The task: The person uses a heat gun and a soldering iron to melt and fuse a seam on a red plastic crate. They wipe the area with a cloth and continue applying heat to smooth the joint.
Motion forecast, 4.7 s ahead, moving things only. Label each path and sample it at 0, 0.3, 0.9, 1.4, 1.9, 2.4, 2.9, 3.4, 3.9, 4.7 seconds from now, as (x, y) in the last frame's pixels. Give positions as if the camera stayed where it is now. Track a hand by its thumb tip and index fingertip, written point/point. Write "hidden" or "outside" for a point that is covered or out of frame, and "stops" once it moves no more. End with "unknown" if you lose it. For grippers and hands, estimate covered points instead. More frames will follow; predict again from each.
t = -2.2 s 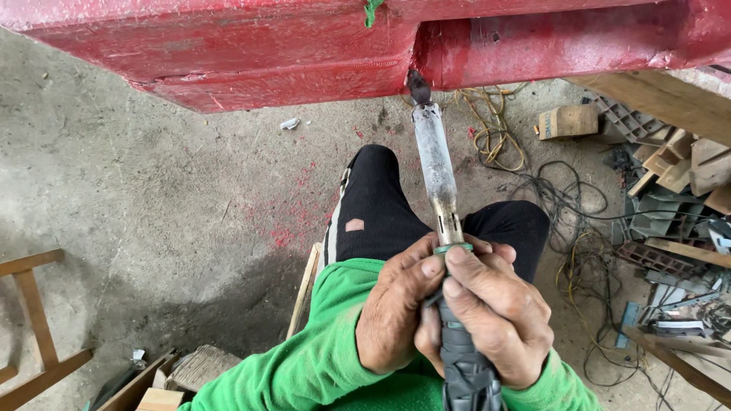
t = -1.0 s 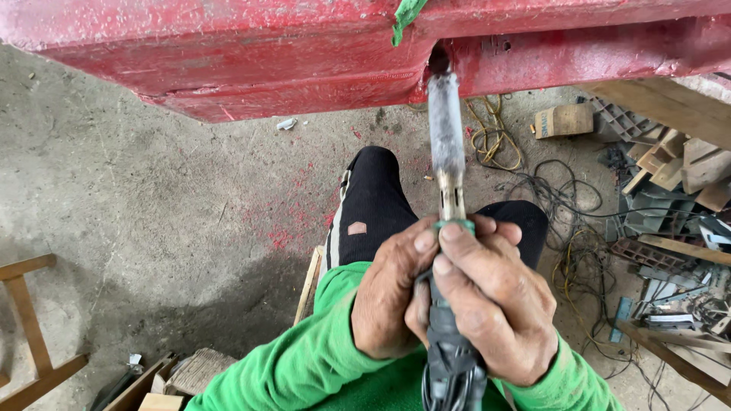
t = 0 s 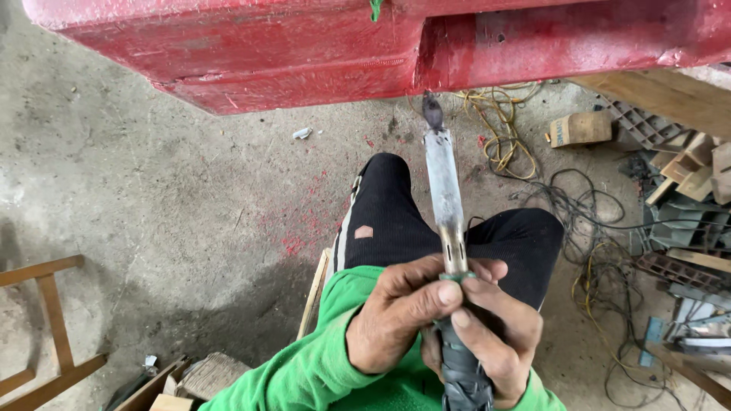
soldering iron with green taped handle: (457, 275) (463, 288) (478, 265) (443, 264) (440, 259) (435, 262) (443, 264) (502, 248) (542, 204) (551, 201)
left hand: (452, 287)/(485, 278) (475, 309)/(478, 274) (480, 284)/(477, 242) (416, 72)/outside outside (447, 6)/outside (437, 1)/outside (439, 9)/outside (440, 7)/outside (435, 8)/outside
right hand: (431, 319)/(464, 319) (502, 298)/(509, 268) (478, 296)/(485, 252) (435, 293)/(439, 248) (428, 285)/(442, 241) (423, 288)/(435, 242) (429, 309)/(462, 244) (497, 302)/(524, 227) (550, 258)/(566, 179) (573, 254)/(575, 185)

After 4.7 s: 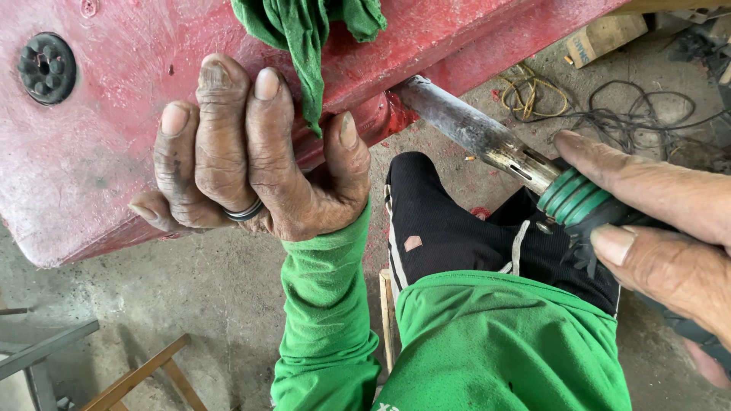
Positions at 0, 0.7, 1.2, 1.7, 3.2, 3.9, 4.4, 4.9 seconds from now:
soldering iron with green taped handle: (568, 194) (568, 168) (603, 143) (560, 196) (589, 141) (606, 203) (553, 203) (552, 246)
left hand: (348, 110)/(267, 77) (344, 111)/(264, 76) (342, 113)/(265, 78) (355, 115)/(278, 82) (348, 112)/(272, 78) (353, 109)/(278, 75) (324, 175)/(263, 140) (522, 290)/(572, 278)
right hand: (615, 247)/(587, 166) (601, 207)/(573, 112) (600, 189)/(577, 102) (590, 225)/(582, 165) (617, 201)/(591, 100) (620, 247)/(596, 140) (584, 252)/(566, 160) (594, 304)/(572, 216)

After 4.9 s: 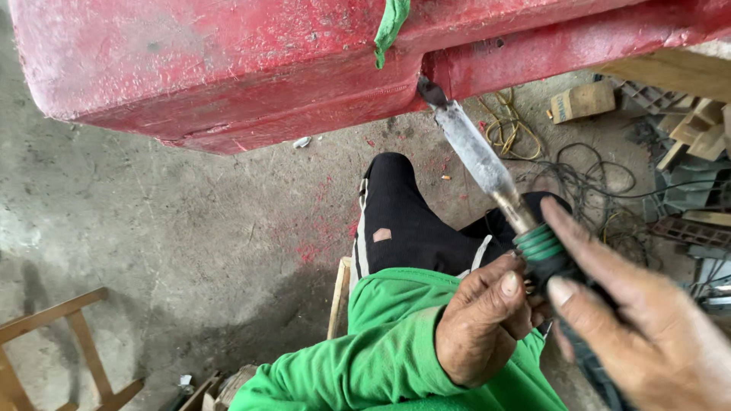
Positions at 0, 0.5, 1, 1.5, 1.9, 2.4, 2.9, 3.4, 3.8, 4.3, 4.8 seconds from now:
soldering iron with green taped handle: (537, 242) (508, 253) (494, 242) (493, 239) (509, 254) (492, 249) (484, 248) (505, 203) (528, 186) (533, 181) (553, 163)
left hand: (506, 271)/(547, 273) (491, 263)/(539, 243) (475, 250)/(546, 250) (473, 245)/(544, 245) (489, 262)/(560, 266) (473, 256)/(546, 258) (462, 251)/(539, 256) (482, 207)/(564, 209) (513, 197)/(569, 182) (525, 190)/(571, 174) (546, 176)/(597, 194)
right hand: (558, 301)/(557, 223) (530, 333)/(535, 251) (513, 347)/(522, 244) (521, 350)/(524, 240) (525, 360)/(537, 253) (510, 356)/(517, 243) (503, 360)/(509, 243) (536, 314)/(533, 203) (611, 296)/(560, 192) (620, 289)/(572, 187) (669, 262)/(596, 163)

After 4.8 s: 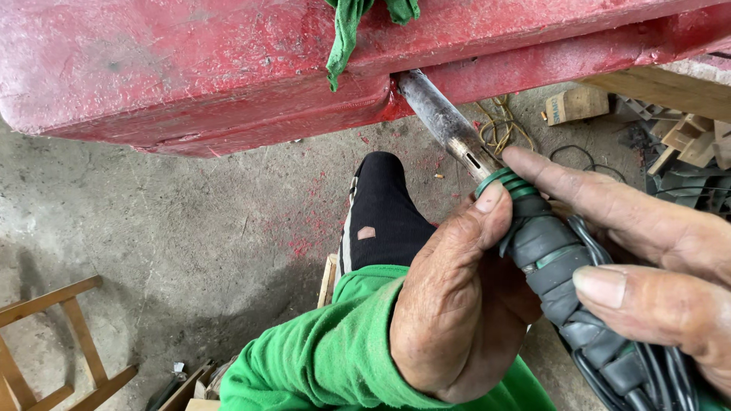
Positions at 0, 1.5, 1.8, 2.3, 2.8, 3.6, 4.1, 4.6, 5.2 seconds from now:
soldering iron with green taped handle: (501, 185) (505, 179) (504, 176) (516, 140) (523, 102) (547, 69) (557, 75) (557, 103) (552, 110)
left hand: (491, 199)/(536, 219) (492, 195)/(536, 195) (483, 198)/(534, 202) (495, 144)/(550, 162) (500, 136)/(548, 138) (501, 111)/(564, 115) (521, 110)/(555, 120) (515, 129)/(549, 140) (508, 142)/(550, 152)
right hand: (601, 287)/(548, 184) (600, 287)/(550, 174) (581, 281)/(543, 176) (583, 219)/(622, 146) (546, 172)/(585, 118) (573, 147)/(580, 78) (597, 143)/(640, 96) (595, 160)/(648, 102) (572, 184)/(626, 129)

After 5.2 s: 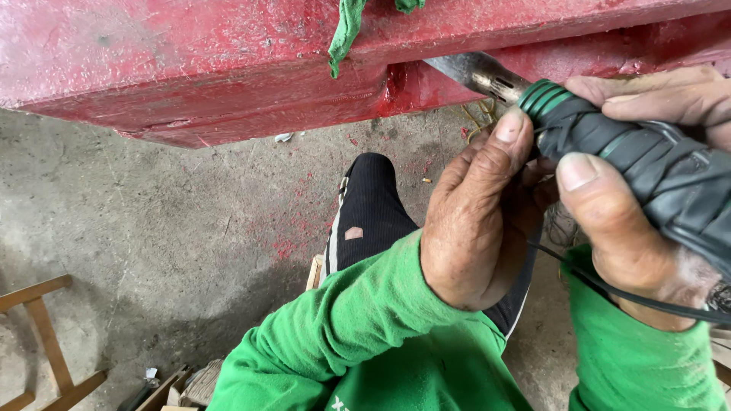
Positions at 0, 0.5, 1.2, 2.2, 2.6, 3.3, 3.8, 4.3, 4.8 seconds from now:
soldering iron with green taped handle: (544, 100) (535, 155) (517, 153) (520, 165) (510, 169) (484, 213) (487, 222) (464, 210) (494, 202)
left hand: (501, 132)/(540, 143) (496, 173)/(535, 182) (479, 173)/(522, 188) (483, 188)/(522, 195) (477, 185)/(521, 193) (450, 230)/(500, 220) (447, 229)/(508, 221) (423, 223)/(489, 222) (454, 211)/(511, 219)
right hand: (562, 170)/(613, 119) (555, 224)/(589, 172) (527, 215)/(583, 177) (534, 223)/(570, 181) (533, 238)/(565, 192) (483, 278)/(562, 252) (473, 285)/(550, 264) (443, 276)/(503, 254) (480, 261)/(563, 244)

